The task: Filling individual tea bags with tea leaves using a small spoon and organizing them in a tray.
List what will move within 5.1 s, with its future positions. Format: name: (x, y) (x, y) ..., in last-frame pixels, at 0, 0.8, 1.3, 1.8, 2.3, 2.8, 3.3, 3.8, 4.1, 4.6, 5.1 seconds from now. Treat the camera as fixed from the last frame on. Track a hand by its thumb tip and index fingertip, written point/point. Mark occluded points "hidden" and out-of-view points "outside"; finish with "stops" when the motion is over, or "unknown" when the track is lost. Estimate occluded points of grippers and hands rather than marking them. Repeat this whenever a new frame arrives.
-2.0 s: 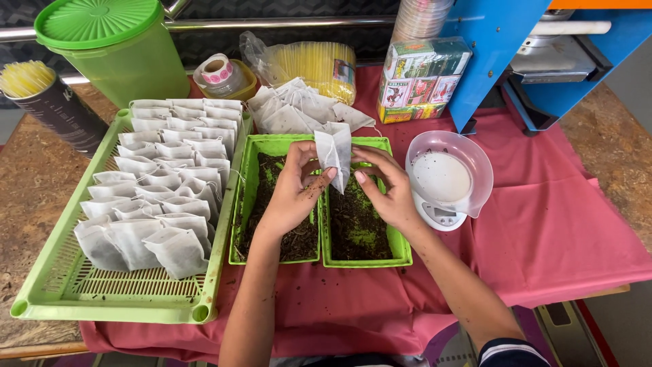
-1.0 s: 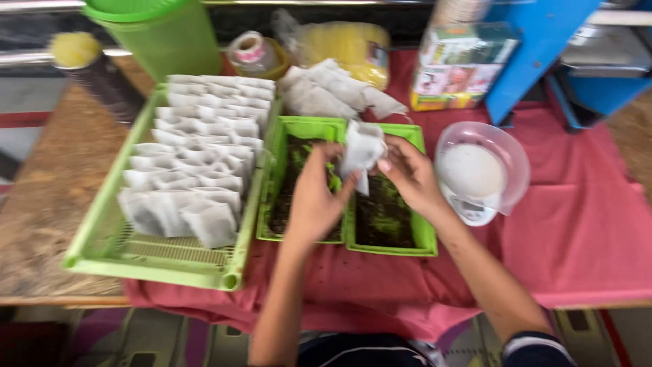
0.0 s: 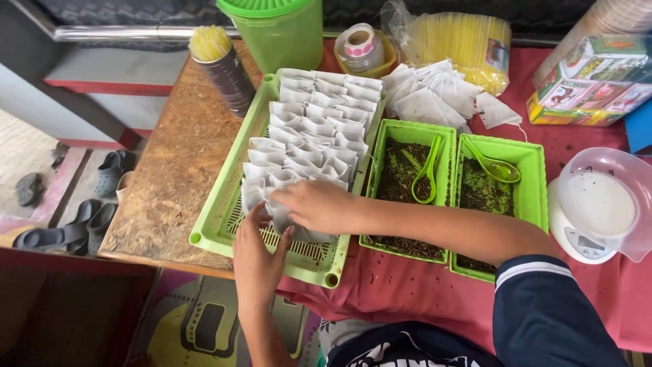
white filled tea bag: (280, 214) (295, 221) (299, 230) stops
white drawstring tea bag: hidden (417, 106) (422, 101) (477, 153) (507, 146) (488, 173) (484, 158) (491, 153) (496, 157) (501, 150) (502, 160)
left hand: (290, 231)/(262, 206) (324, 232)/(312, 205) (384, 282)/(377, 255) (465, 242)/(456, 202) (489, 155)/(501, 149) (486, 172)/(485, 167) (471, 160)/(472, 153) (469, 154)/(476, 139) (479, 161)/(492, 152) (497, 174)/(498, 156) (494, 170)/(499, 164)
right hand: (291, 219)/(269, 200) (424, 112)/(437, 104) (437, 96)/(432, 92) (495, 136)/(487, 143) (544, 165)/(512, 141) (492, 172)/(495, 160) (510, 157)/(509, 131) (505, 154)/(508, 148) (504, 155)/(514, 152) (508, 162)/(508, 161) (501, 169)/(505, 154)

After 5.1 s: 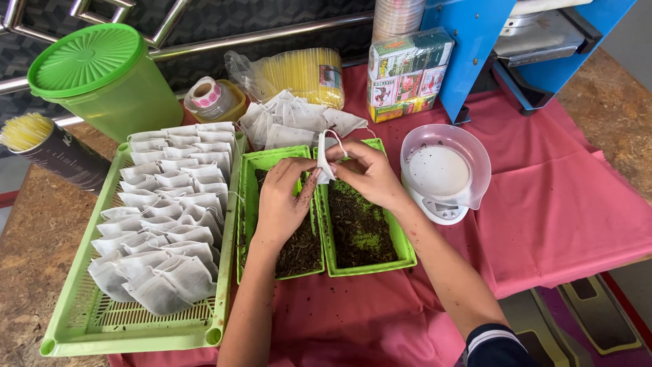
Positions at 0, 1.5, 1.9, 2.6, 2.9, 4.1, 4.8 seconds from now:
white drawstring tea bag: (324, 160) (322, 166) (321, 169) (316, 164) (314, 162) (313, 172) (301, 208)
left hand: (317, 170)/(319, 164) (311, 169)/(317, 165) (318, 171)/(319, 169) (293, 160)/(294, 158) (300, 164)/(299, 160) (297, 170)/(302, 160) (298, 173)/(284, 169)
right hand: (331, 167)/(327, 154) (325, 169)/(323, 154) (326, 165)/(320, 160) (341, 151)/(338, 145) (336, 157)/(333, 142) (321, 183)/(328, 175) (318, 185)/(304, 166)

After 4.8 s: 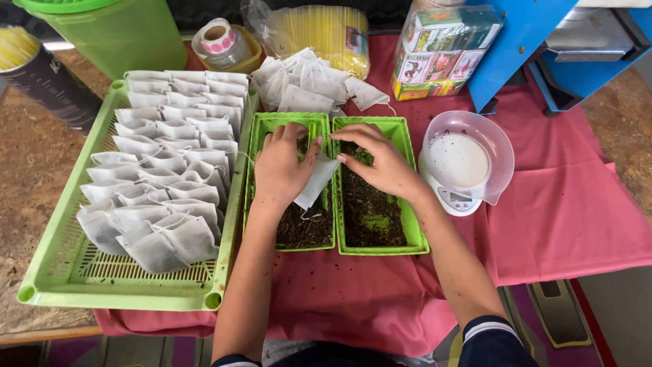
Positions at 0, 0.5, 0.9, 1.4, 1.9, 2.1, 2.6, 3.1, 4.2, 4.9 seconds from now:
white drawstring tea bag: (317, 179) (319, 176) (344, 144) (345, 143) (339, 147) (344, 148) (339, 127) (345, 136) (344, 145) (340, 148)
green plastic spoon: (312, 135) (312, 135) (312, 135) (312, 135) (312, 135) (312, 135) (312, 135) (312, 135) (312, 135) (309, 154)
left hand: (320, 141)/(304, 135) (318, 152)/(315, 144) (311, 127)/(327, 120) (323, 138)/(326, 133) (340, 148)/(335, 141) (343, 151)/(344, 146) (327, 148)/(323, 135) (337, 156)/(338, 144) (333, 137)/(343, 127) (328, 135)/(336, 129)
right hand: (342, 157)/(331, 135) (344, 158)/(338, 155) (370, 125)/(365, 119) (371, 125)/(367, 118) (346, 157)/(342, 142) (348, 155)/(345, 138) (356, 148)/(364, 124) (362, 137)/(374, 125) (358, 142)/(350, 135) (383, 116)/(390, 93)

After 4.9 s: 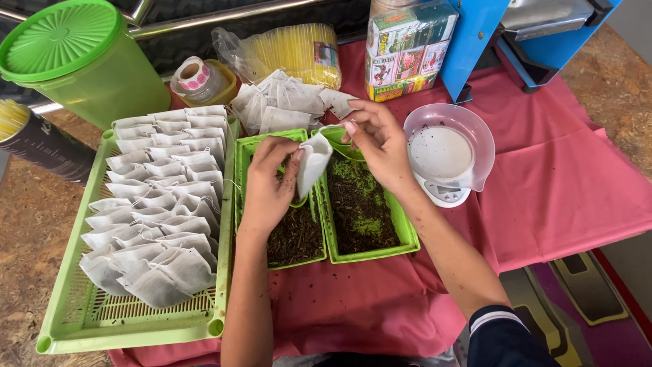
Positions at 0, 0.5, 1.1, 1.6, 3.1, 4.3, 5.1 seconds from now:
white drawstring tea bag: (313, 163) (257, 144) (249, 142) (249, 142) (272, 165) (263, 170) (248, 161)
green plastic spoon: (287, 188) (286, 186) (256, 179) (262, 223) (276, 153) (244, 161) (277, 219)
left hand: (298, 153)/(305, 146) (243, 140)/(240, 135) (238, 145)/(236, 137) (236, 145)/(236, 138) (273, 159)/(274, 150) (282, 168)/(250, 123) (266, 156)/(237, 121)
right hand: (350, 126)/(351, 103) (290, 165)/(285, 167) (298, 165)/(287, 165) (286, 208)/(290, 212) (306, 131)/(312, 140) (287, 143)/(289, 134) (302, 203)/(297, 202)

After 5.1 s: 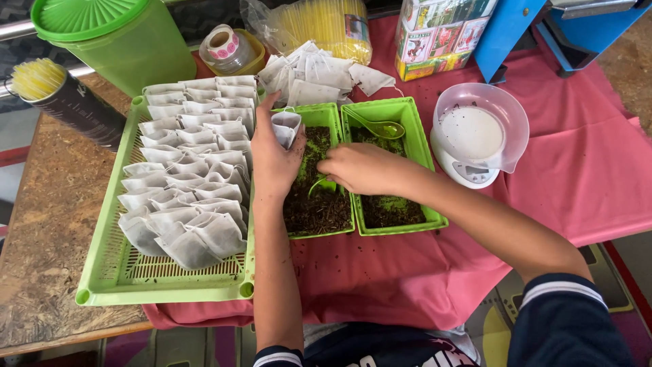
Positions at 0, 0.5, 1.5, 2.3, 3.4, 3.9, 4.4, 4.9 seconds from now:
white drawstring tea bag: (285, 129) (283, 128) (293, 137) (285, 130) (297, 151) (297, 152) (293, 134) (305, 147)
green plastic spoon: (324, 182) (328, 162) (305, 107) (313, 198) (311, 116) (309, 117) (321, 168) (320, 166)
left hand: (302, 126)/(277, 88) (299, 128)/(272, 92) (309, 131)/(278, 93) (300, 129)/(268, 94) (305, 142)/(277, 96) (308, 144)/(276, 93) (306, 140)/(274, 90) (318, 138)/(284, 90)
right hand: (333, 175)/(328, 174) (338, 145)/(333, 152) (333, 110)/(334, 103) (321, 186)/(327, 195) (334, 114)/(337, 116) (331, 117)/(330, 114) (335, 150)/(335, 144) (306, 174)/(303, 147)

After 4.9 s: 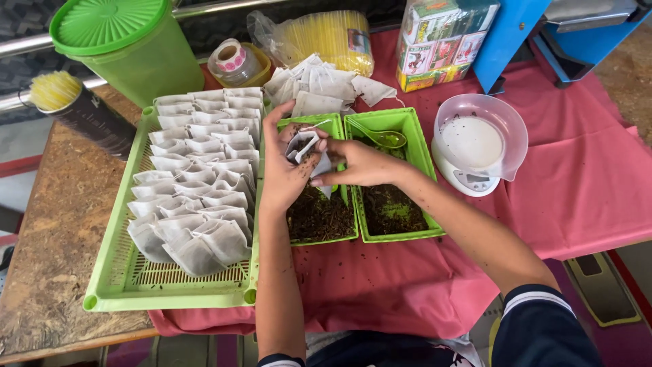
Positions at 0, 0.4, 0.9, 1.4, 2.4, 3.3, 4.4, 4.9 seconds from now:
white drawstring tea bag: (310, 155) (336, 144) (373, 132) (375, 133) (376, 133) (374, 135) (382, 133) (381, 132)
left hand: (322, 147)/(290, 101) (338, 151)/(316, 106) (330, 149)/(320, 155) (334, 150)/(323, 154) (334, 152)/(324, 156) (332, 150)/(325, 155) (328, 136)/(339, 158) (338, 153)/(346, 149)
right hand: (310, 182)/(308, 155) (339, 166)/(341, 144) (372, 148)/(377, 136) (376, 150)/(385, 131) (378, 151)/(387, 129) (378, 154)/(385, 131) (380, 149)/(393, 135) (380, 149)/(392, 136)

